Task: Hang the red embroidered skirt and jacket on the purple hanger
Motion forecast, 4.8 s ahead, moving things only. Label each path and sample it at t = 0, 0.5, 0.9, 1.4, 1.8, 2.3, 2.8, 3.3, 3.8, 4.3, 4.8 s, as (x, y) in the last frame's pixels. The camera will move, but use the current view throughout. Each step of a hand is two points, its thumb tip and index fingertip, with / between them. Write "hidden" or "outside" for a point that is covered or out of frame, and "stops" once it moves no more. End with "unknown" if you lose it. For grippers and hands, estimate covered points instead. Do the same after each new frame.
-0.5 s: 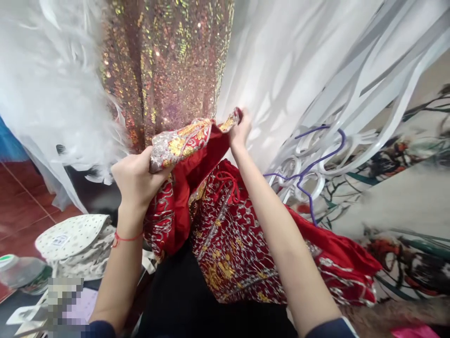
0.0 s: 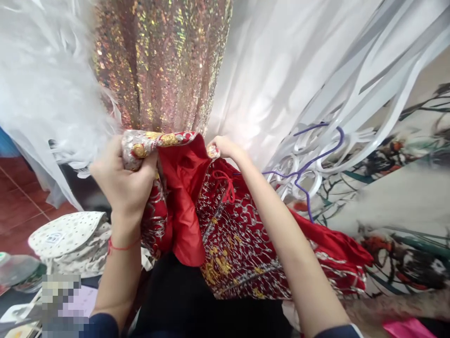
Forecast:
red and gold embroidered jacket: (176, 183) (173, 188) (177, 193) (190, 198) (201, 189) (199, 196) (201, 196) (192, 192) (187, 189) (197, 216) (217, 222)
left hand: (147, 149)/(143, 153) (164, 175)/(153, 176) (168, 172)/(161, 174) (191, 169)/(182, 168) (193, 157)/(188, 151) (202, 193)/(177, 175) (197, 182)/(190, 180) (193, 169)/(191, 160) (188, 155)/(183, 164) (232, 176)/(229, 161) (252, 193)/(234, 195)
right hand: (211, 152)/(209, 152) (195, 136)/(190, 134) (234, 144)/(233, 145) (234, 152)/(222, 147) (253, 140)/(243, 128) unknown

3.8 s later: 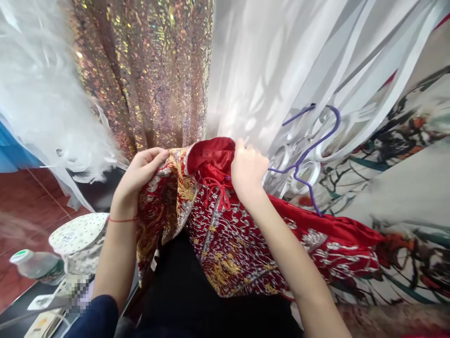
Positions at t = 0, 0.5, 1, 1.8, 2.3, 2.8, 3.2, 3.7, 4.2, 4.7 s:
red and gold embroidered jacket: (176, 188) (184, 214) (193, 221) (229, 187) (224, 186) (227, 172) (254, 182) (233, 194) (254, 200) (257, 204)
left hand: (173, 154)/(172, 163) (220, 173)/(218, 157) (234, 189)/(218, 192) (209, 184)/(214, 168) (206, 209)/(196, 214) (176, 157)/(179, 156) (185, 150)/(184, 151) (206, 211)/(201, 201) (305, 205)/(298, 196) (322, 209)/(301, 187)
right hand: (240, 153)/(237, 149) (238, 155)/(232, 156) (308, 199)/(295, 208) (352, 199)/(354, 218) (324, 220)/(325, 211) (322, 227)/(321, 234) unknown

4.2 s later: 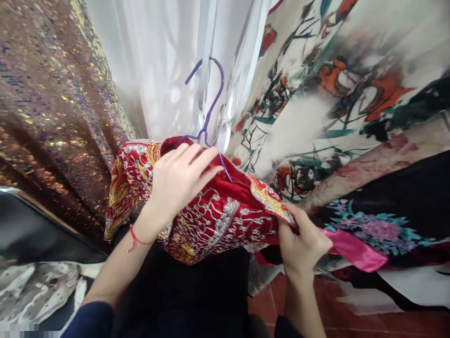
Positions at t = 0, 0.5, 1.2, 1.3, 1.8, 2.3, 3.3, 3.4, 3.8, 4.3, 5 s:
red and gold embroidered jacket: (183, 178) (187, 181) (185, 187) (186, 191) (185, 193) (192, 190) (192, 190) (189, 191) (189, 192) (189, 192) (196, 191)
left hand: (219, 169)/(214, 163) (232, 168)/(218, 154) (209, 171)/(215, 149) (203, 193)/(204, 173) (208, 222)/(210, 218) (195, 210)/(195, 207) unknown
right hand: (284, 212)/(277, 206) (291, 193)/(286, 200) (214, 221)/(210, 215) (238, 220)/(233, 213) (263, 215)/(257, 214) (261, 240)/(268, 225) (266, 225)/(268, 229) (260, 227)/(270, 225) (219, 197)/(244, 179) (224, 184)/(245, 164) (205, 239)/(207, 235)

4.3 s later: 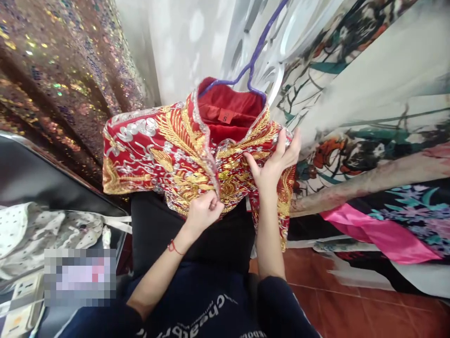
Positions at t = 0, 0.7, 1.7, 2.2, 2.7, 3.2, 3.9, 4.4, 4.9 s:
red and gold embroidered jacket: (204, 160) (209, 160) (209, 155) (208, 155) (211, 151) (210, 153) (211, 156) (210, 162) (212, 165)
left hand: (212, 199)/(208, 204) (188, 200)/(187, 205) (188, 215)/(185, 213) (189, 211)/(190, 211) (190, 210)/(194, 210) (195, 215)/(193, 219) (196, 218)/(193, 216) (193, 226)/(188, 218) (196, 235)/(196, 225)
right hand: (246, 153)/(276, 131) (216, 208)/(217, 204) (208, 209)/(205, 209) (203, 214)/(198, 213) (199, 216)/(194, 216) unknown

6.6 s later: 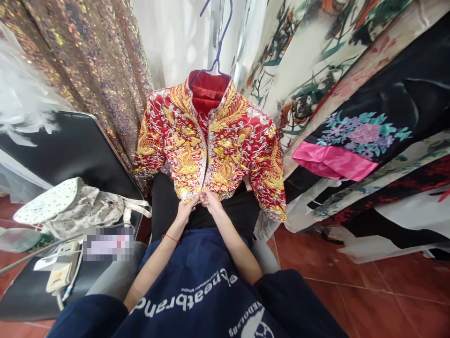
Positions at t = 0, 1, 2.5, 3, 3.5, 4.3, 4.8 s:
left hand: (201, 196)/(197, 196) (201, 199)/(196, 209) (206, 176)/(205, 178) (205, 176)/(204, 179) (187, 148)/(189, 147) (153, 80)/(149, 85) (154, 107)/(143, 119)
right hand: (199, 186)/(198, 188) (206, 167)/(204, 171) (202, 116)/(198, 122) (204, 118)/(199, 129) (217, 114)/(220, 127) (254, 96)/(251, 104) (251, 112)/(254, 121)

